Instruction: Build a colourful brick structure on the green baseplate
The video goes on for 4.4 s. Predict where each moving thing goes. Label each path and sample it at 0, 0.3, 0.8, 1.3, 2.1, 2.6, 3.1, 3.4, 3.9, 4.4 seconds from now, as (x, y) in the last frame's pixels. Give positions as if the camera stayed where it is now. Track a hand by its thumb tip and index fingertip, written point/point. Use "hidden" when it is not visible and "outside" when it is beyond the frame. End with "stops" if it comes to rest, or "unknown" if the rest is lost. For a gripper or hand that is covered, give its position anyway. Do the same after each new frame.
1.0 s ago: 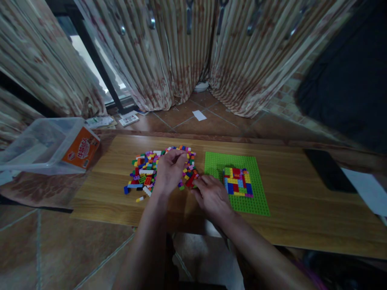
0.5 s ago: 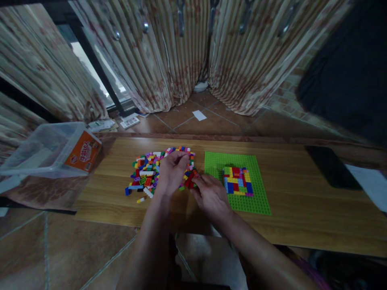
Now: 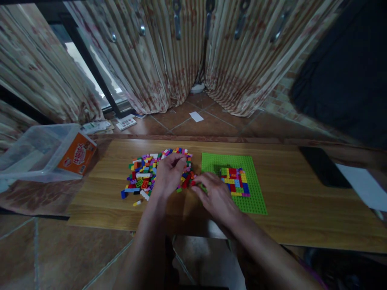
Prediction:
small red brick: (193, 183) (256, 157) (251, 169) (242, 170) stops
left hand: (187, 159)/(188, 161) (188, 160)/(189, 160) (192, 159)/(192, 158) (192, 159)/(191, 159) (191, 158)/(191, 158) (186, 156)/(184, 156) (173, 153)/(174, 153) (162, 152)/(163, 152) (155, 152)/(157, 152) (128, 153)/(128, 153)
right hand: (196, 185)/(194, 183) (254, 163)/(249, 157) (251, 172)/(246, 168) (245, 172)/(239, 170) (251, 169)/(248, 159) (250, 164)/(247, 162) (197, 185)/(192, 182) (191, 184)/(188, 179) (189, 175)/(188, 171) (180, 172)/(177, 171)

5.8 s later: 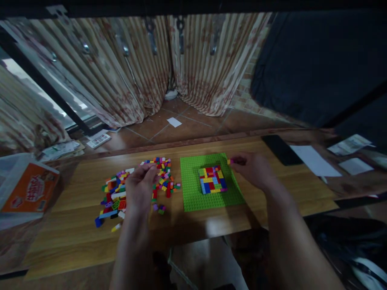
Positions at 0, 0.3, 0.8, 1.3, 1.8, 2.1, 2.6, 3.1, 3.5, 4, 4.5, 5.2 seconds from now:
small magenta brick: (231, 161) (220, 167) (220, 167) (219, 167) (219, 167) (221, 167) hidden hidden hidden hidden (220, 169) (220, 169)
left hand: (158, 167)/(157, 167) (200, 179)/(199, 172) (202, 182)/(200, 172) (202, 182)/(199, 172) (202, 183)/(199, 173) (203, 183)/(199, 173) (203, 183)/(201, 173) (202, 183)/(200, 172) (203, 184)/(201, 173) (199, 183)/(198, 172) (145, 166)/(147, 162) (130, 207)/(123, 209)
right hand: (231, 163)/(230, 163) (225, 169)/(219, 170) (222, 173)/(216, 172) (220, 169)/(217, 173) (220, 168)/(219, 174) (224, 165)/(218, 170) (212, 164)/(217, 173) (214, 164)/(217, 174) (216, 163)/(220, 176) (223, 157)/(225, 169) (173, 196)/(167, 198) (169, 196)/(168, 198)

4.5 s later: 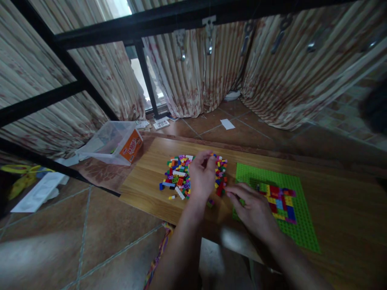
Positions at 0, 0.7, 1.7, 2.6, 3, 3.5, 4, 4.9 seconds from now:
orange brick: hidden hidden (244, 192) (277, 186) (278, 186) (277, 188) (277, 192) (278, 187)
left hand: (214, 157)/(214, 153) (186, 185)/(180, 184) (250, 194)/(247, 189) (272, 194)/(271, 180) (276, 202)/(275, 185) (276, 205)/(278, 186) (276, 206)/(275, 186) (231, 179)/(230, 183)
right hand: (231, 195)/(222, 193) (221, 192)/(218, 194) (242, 199)/(239, 189) (283, 189)/(282, 188) (285, 191)/(285, 185) (282, 182)/(276, 182) (281, 183)/(274, 185) (293, 182)/(286, 183)

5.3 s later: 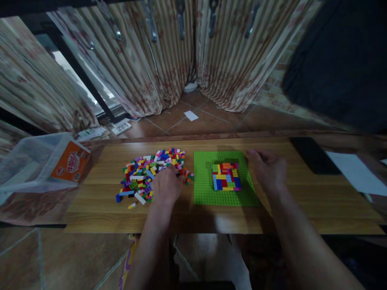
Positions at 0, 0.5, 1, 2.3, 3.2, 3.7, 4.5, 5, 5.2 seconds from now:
long white brick: hidden hidden hidden hidden (220, 178) (235, 172) (228, 170) stops
left hand: (181, 176)/(177, 176) (177, 181)/(177, 180) (177, 182)/(179, 181) (135, 182)/(136, 178) (214, 181)/(217, 182) (211, 173)/(214, 173) (218, 169)/(218, 162) stops
right hand: (251, 151)/(246, 154) (247, 153)/(243, 156) (240, 155)/(239, 158) (236, 159)/(235, 162) (226, 181)/(220, 177) (241, 174)/(239, 177) (237, 168)/(238, 169) stops

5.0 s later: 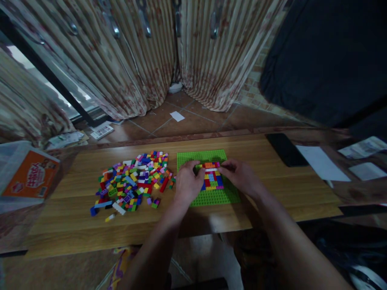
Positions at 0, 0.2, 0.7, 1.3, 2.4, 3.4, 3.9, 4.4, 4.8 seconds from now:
left hand: (202, 169)/(200, 163) (202, 169)/(201, 164) (202, 168)/(202, 165) (189, 161)/(190, 157) (199, 171)/(199, 162) (201, 168)/(203, 161) (173, 155)/(177, 152) (112, 156)/(116, 153) (122, 157)/(124, 154)
right hand: (218, 169)/(219, 168) (218, 168)/(218, 169) (217, 168)/(217, 170) (229, 158)/(229, 163) (216, 168)/(215, 165) (221, 168)/(219, 163) (216, 162)/(215, 160) (169, 199)/(165, 201) (165, 193)/(158, 191)

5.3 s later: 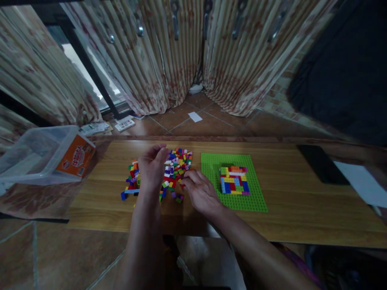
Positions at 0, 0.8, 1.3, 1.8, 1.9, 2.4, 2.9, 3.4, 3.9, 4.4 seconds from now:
small pale pink brick: hidden (254, 164) (243, 177) stops
left hand: (167, 149)/(167, 147) (210, 166)/(213, 164) (218, 172)/(221, 171) (222, 176)/(221, 171) (222, 176)/(221, 171) (222, 178)/(223, 173) (221, 178)/(223, 173) (198, 158)/(202, 155) (171, 148)/(172, 145) (183, 155)/(187, 153)
right hand: (184, 186)/(180, 186) (254, 166)/(252, 163) (247, 178)/(246, 174) (242, 176)/(245, 175) (243, 176)/(246, 177) (242, 177)/(245, 177) (246, 172)/(247, 174) (262, 160)/(258, 166) (201, 193)/(197, 195) (181, 197)/(175, 198)

